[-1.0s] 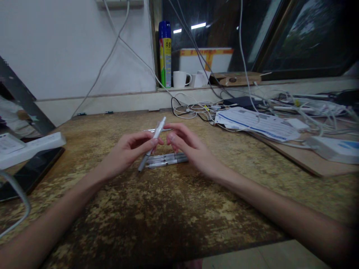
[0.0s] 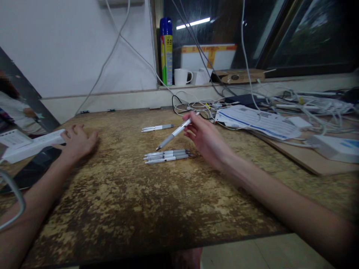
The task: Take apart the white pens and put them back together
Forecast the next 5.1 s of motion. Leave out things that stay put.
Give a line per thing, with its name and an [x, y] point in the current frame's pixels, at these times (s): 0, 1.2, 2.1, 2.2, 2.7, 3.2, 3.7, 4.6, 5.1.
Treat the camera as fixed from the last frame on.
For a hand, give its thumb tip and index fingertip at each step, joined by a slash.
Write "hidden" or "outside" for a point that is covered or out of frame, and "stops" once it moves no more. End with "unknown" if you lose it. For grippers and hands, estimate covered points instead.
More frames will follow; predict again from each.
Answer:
white pen with grey grip: [175, 134] [184, 124] [192, 118] [189, 121] [162, 139] [167, 145] [166, 149] [162, 151] [162, 151]
left hand: [100, 130]/[96, 137] [135, 141]/[141, 140] [140, 140]/[146, 138] [143, 138]/[148, 133] [162, 137]/[162, 135] [156, 147]/[154, 148] [158, 150]/[157, 152] [152, 145]/[154, 149] [147, 140]/[152, 144]
right hand: [189, 112]/[184, 121] [198, 89]/[181, 102] [207, 87]/[200, 97] [193, 94]/[188, 98] [159, 139]/[164, 138] [179, 148]/[179, 150] [181, 146]/[183, 150] [176, 129]/[171, 129] [166, 130]/[166, 131]

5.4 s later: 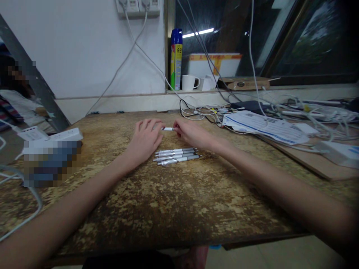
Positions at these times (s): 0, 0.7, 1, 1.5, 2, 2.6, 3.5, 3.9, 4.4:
white pen with grey grip: [167, 129] [170, 130] [171, 139] [171, 138] [172, 138] [171, 138] [164, 134] [168, 136] [157, 135]
left hand: [163, 135]/[167, 130] [163, 133]/[164, 139] [168, 140]/[167, 145] [167, 139]/[166, 148] [168, 139]/[165, 149] [167, 139]/[164, 150] [163, 137]/[173, 133] [166, 139]/[177, 134] [158, 139]/[161, 134]
right hand: [176, 131]/[174, 131] [181, 132]/[178, 138] [176, 140]/[177, 142] [175, 141]/[174, 139] [175, 137]/[175, 141] [176, 141]/[174, 138] [192, 126]/[190, 126] [183, 131]/[184, 142] [193, 128]/[193, 138]

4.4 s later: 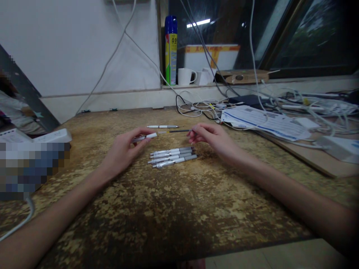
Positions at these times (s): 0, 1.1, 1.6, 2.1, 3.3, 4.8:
right hand: [190, 127]/[191, 138] [185, 137]/[184, 137] [187, 131]/[188, 139] [189, 126]/[191, 141] [189, 133]/[188, 131] [192, 125]/[193, 136]

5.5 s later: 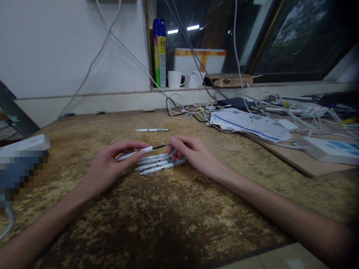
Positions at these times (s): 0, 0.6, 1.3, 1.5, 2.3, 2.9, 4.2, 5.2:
white pen with grey grip: [146, 150] [144, 148] [149, 153] [151, 157] [151, 157] [152, 158] [137, 144] [182, 132]
left hand: [147, 153]/[149, 148] [145, 151]/[146, 147] [149, 156]/[153, 153] [152, 160]/[155, 155] [152, 157]/[155, 155] [153, 161]/[154, 156] [140, 129]/[146, 133] [135, 137]/[142, 146]
right hand: [170, 140]/[168, 155] [175, 136]/[173, 135] [164, 151]/[159, 150] [163, 147]/[162, 153] [164, 154]/[161, 149] [163, 149]/[172, 170] [154, 150]/[157, 163] [196, 101]/[191, 115]

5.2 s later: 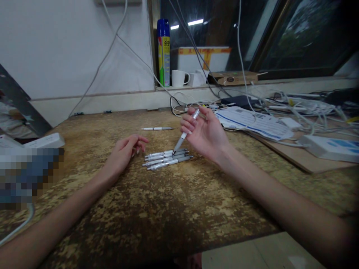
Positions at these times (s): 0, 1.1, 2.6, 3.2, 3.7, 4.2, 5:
white pen with grey grip: [186, 131] [188, 133] [192, 129] [191, 130] [191, 130] [187, 135] [159, 146]
left hand: [142, 136]/[149, 144] [140, 139]/[147, 146] [140, 139]/[148, 147] [141, 139]/[148, 148] [142, 139]/[149, 148] [147, 143]/[149, 131] [153, 149]/[151, 148]
right hand: [199, 102]/[194, 115] [202, 101]/[192, 118] [206, 99]/[202, 113] [206, 99]/[199, 112] [204, 100]/[195, 111] [182, 111]/[187, 121] [171, 145]/[173, 147]

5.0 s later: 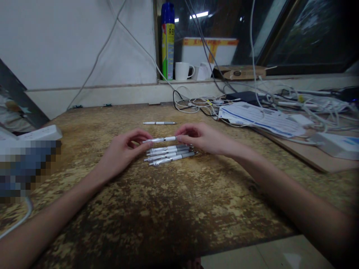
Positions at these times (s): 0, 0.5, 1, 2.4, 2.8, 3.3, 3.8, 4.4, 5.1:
white pen with grey grip: [162, 140] [165, 145] [167, 146] stops
white pen with grey grip: [159, 123] [159, 123] [159, 123] [159, 123] [159, 123] [157, 121] [165, 132] [163, 132] [163, 135]
left hand: [155, 142]/[153, 142] [156, 145]/[155, 146] [160, 168]/[161, 147] [145, 155]/[153, 143] [153, 169]/[156, 145] [146, 140]/[150, 127] [160, 138]/[158, 138] [154, 136]/[151, 144] [155, 138]/[155, 143]
right hand: [175, 139]/[176, 141] [177, 141]/[175, 144] [181, 144]/[179, 144] [184, 137]/[187, 145] [173, 121]/[172, 121] [169, 121]/[168, 119] [175, 132]/[179, 143] [171, 133]/[170, 134] [168, 135]/[167, 136]

